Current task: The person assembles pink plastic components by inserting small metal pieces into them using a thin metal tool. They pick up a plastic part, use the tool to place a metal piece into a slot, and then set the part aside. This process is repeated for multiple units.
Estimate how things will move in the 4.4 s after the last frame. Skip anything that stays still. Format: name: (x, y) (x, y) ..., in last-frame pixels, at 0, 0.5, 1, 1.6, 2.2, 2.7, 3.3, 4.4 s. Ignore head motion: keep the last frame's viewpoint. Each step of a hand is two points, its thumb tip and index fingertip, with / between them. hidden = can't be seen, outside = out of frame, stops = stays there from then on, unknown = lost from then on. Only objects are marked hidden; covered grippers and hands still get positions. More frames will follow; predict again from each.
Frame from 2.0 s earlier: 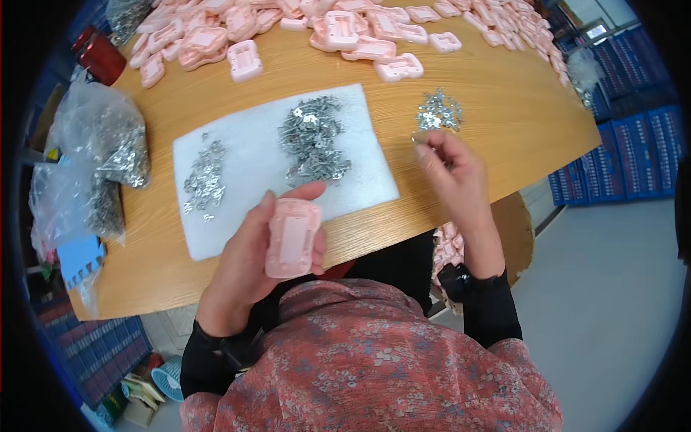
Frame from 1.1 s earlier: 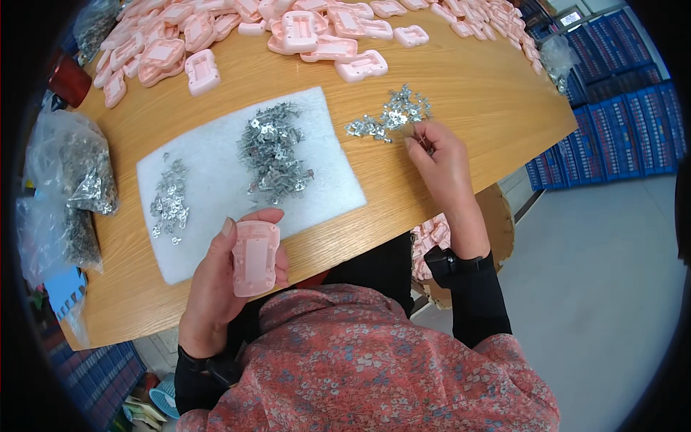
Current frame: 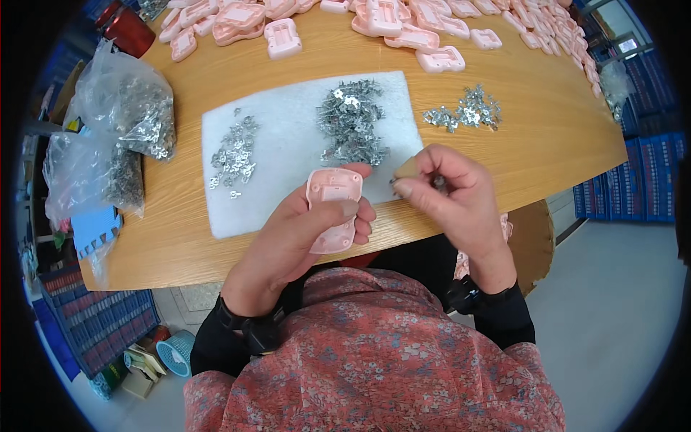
pink plastic shell: (334, 208) (321, 187) (327, 188) (362, 173) (353, 177) (355, 181) (359, 183) (376, 203)
thin metal tool: (438, 179) (403, 184) (421, 166) (431, 171) (428, 154) (384, 157) (417, 172) (438, 150)
small metal battery contact: (394, 187) (356, 179) (379, 176) (387, 188) (380, 154) (365, 156) (368, 160) hidden
left hand: (354, 203)/(366, 173) (349, 185)/(347, 148) (311, 151)/(356, 139) (341, 143)/(378, 134) (328, 143)/(373, 130) (337, 147)/(377, 138) (338, 150)/(380, 141) (363, 186)/(374, 158)
right hand: (400, 186)/(413, 183) (368, 188)/(373, 180) (390, 184)/(392, 179) (393, 190)/(386, 186) (393, 162)/(393, 156) (379, 166)/(394, 163) (389, 171)/(404, 156) (394, 173)/(393, 166)

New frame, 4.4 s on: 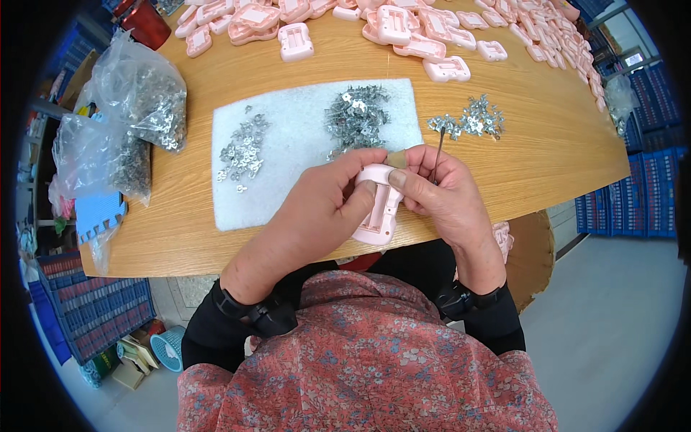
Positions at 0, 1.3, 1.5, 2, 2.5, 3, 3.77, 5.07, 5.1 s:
pink plastic shell: (377, 204) (389, 154) (383, 178) (311, 235) (277, 222) (267, 204) (273, 183) (305, 202) (303, 201)
thin metal tool: (438, 154) (465, 166) (463, 156) (383, 152) (339, 151) (345, 121) (335, 145) (317, 175) (327, 165)
small metal battery contact: hidden (364, 159) (361, 186) hidden hidden hidden hidden (309, 224) (308, 224)
small metal spring contact: hidden hidden hidden hidden hidden (316, 146) (299, 170) (297, 182) (304, 181)
left hand: (365, 187)/(377, 161) (343, 157)/(355, 141) (328, 131)/(362, 137) (305, 226)/(346, 196) (267, 200)/(303, 180) (265, 186)/(288, 159) (281, 168)/(288, 137) (275, 163)/(322, 163) (273, 163)/(321, 161)
right hand: (395, 176)/(395, 169) (417, 166)/(414, 149) (418, 176)/(406, 160) (357, 161)/(357, 146) (343, 156)/(339, 143) (315, 141)/(332, 143) (306, 166)/(316, 167) (309, 177)/(312, 161) (310, 174)/(313, 157)

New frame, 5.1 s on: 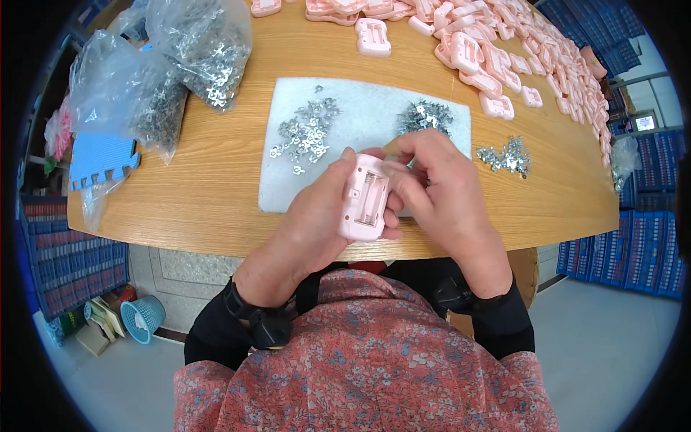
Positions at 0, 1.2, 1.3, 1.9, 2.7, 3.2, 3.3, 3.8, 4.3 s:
pink plastic shell: (365, 198) (366, 201) (369, 205) (321, 175) (246, 180) (272, 184) (279, 182) (338, 181) (357, 191)
thin metal tool: (408, 170) (439, 171) (445, 169) (468, 190) (331, 152) (348, 160) (346, 164) (414, 137) (405, 181)
small metal battery contact: (365, 221) hidden hidden hidden (252, 206) (279, 209) (290, 208) (342, 205) (363, 212)
small metal spring contact: (370, 178) hidden hidden hidden hidden (268, 171) (274, 168) (336, 159) hidden
small flat metal contact: hidden hidden hidden hidden hidden (317, 158) (324, 158) (365, 158) (368, 168)
left hand: (344, 152)/(389, 162) (379, 169)/(408, 179) (383, 174)/(413, 185) (316, 147)/(339, 129) (224, 158)/(258, 125) (279, 176)/(299, 142) (292, 177)/(307, 142) (314, 141)/(362, 135) (335, 150)/(373, 148)
right hand: (388, 174)/(395, 158) (399, 189)/(402, 175) (401, 191)/(408, 180) (449, 187)/(453, 176) (336, 159)/(335, 148) (363, 164)/(366, 155) (366, 162)/(367, 154) (380, 154)/(374, 153) (385, 173)/(387, 165)

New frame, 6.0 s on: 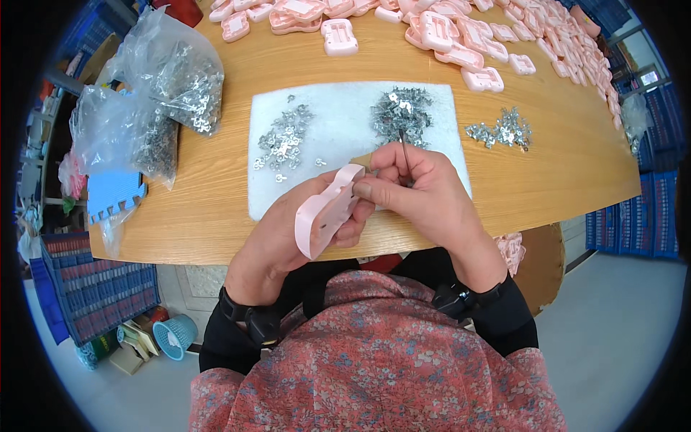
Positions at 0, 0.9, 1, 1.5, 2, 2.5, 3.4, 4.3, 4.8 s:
pink plastic shell: (329, 211) (383, 234) (389, 236) (527, 253) hidden hidden hidden hidden hidden
pink plastic shell: hidden hidden hidden hidden hidden (428, 49) (262, 153) (368, 189) (374, 186)
thin metal tool: (406, 159) (463, 192) (467, 196) hidden hidden hidden (463, 166) (444, 155) (463, 156)
left hand: (345, 179)/(371, 189) (397, 202)/(442, 235) (403, 203)/(448, 238) (440, 224)/(456, 210) (455, 64)/(470, 48) (420, 66)/(436, 43) (268, 133)/(278, 105) (370, 148)/(400, 158) (387, 165)/(403, 154)
right hand: (361, 186)/(361, 179) (427, 208)/(413, 204) (433, 211)/(418, 206) (547, 256)/(540, 250) (520, 254)/(520, 250) (524, 245)/(522, 240) (450, 171)/(454, 159) (446, 164)/(451, 159) (436, 172)/(440, 170)

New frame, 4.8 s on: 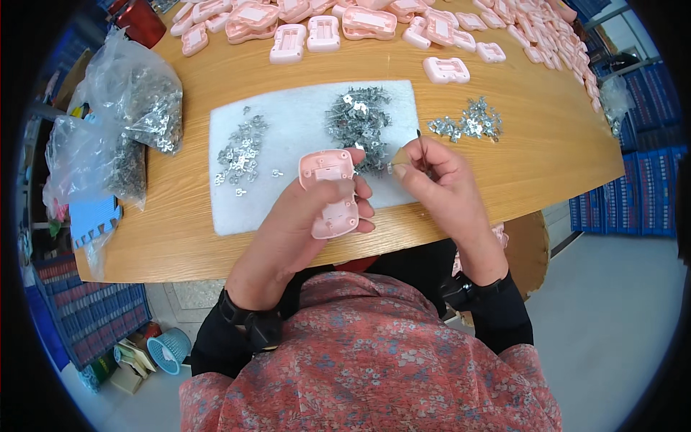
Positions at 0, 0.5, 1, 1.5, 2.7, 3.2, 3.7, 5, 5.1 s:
pink plastic shell: (329, 193) (330, 188) (326, 188) (346, 191) (329, 164) (344, 203) (355, 200) (374, 219) (374, 217)
thin metal tool: (423, 154) (412, 182) (425, 166) (421, 200) (411, 173) (412, 190) (424, 172) (416, 171) (424, 166)
small metal spring contact: (390, 168) (367, 188) (392, 188) (385, 218) (377, 203) (381, 219) (384, 176) hidden hidden
left hand: (340, 172)/(360, 157) (363, 195)/(358, 156) (295, 139)/(366, 145) (348, 167)/(357, 150) (288, 139)/(341, 104) (335, 146)/(368, 144) (341, 162)/(372, 154) (366, 201)/(374, 165) (364, 196)/(373, 165)
right hand: (396, 172)/(400, 171) (380, 194)/(389, 194) (397, 189)/(399, 186) (388, 215)/(384, 210) (381, 198)/(378, 193) (390, 214)/(391, 212) (395, 181)/(393, 172) (385, 186)/(380, 181) (389, 181)/(383, 178)

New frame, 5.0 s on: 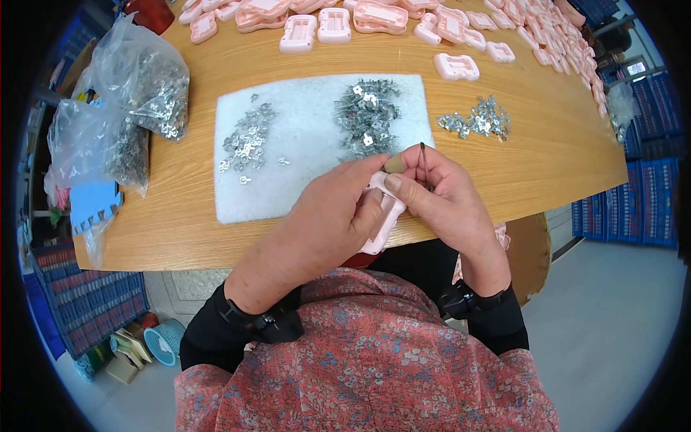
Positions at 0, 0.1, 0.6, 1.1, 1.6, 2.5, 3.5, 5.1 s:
pink plastic shell: (381, 212) (381, 210) (339, 197) (309, 228) (231, 212) (292, 205) (305, 212) (300, 228)
thin metal tool: (424, 165) (433, 160) (419, 166) (416, 163) (286, 157) (317, 177) (358, 164) (380, 169)
small metal spring contact: hidden hidden hidden hidden hidden (292, 181) (306, 190) hidden
small flat metal contact: (283, 161) (283, 161) (283, 161) (283, 161) (263, 163) (295, 181) hidden hidden
left hand: (373, 193)/(382, 157) (371, 188)/(381, 158) (347, 174)/(381, 171) (305, 192)/(337, 175) (208, 186)/(235, 164) (264, 164)/(310, 156) (278, 167)/(320, 159) (303, 192)/(345, 197)
right hand: (393, 178)/(388, 174) (398, 173)/(391, 170) (377, 187)/(378, 164) (373, 172)/(371, 161) (297, 157)/(299, 152) (311, 185)/(314, 176) (320, 184)/(322, 172) (334, 202)/(335, 188)

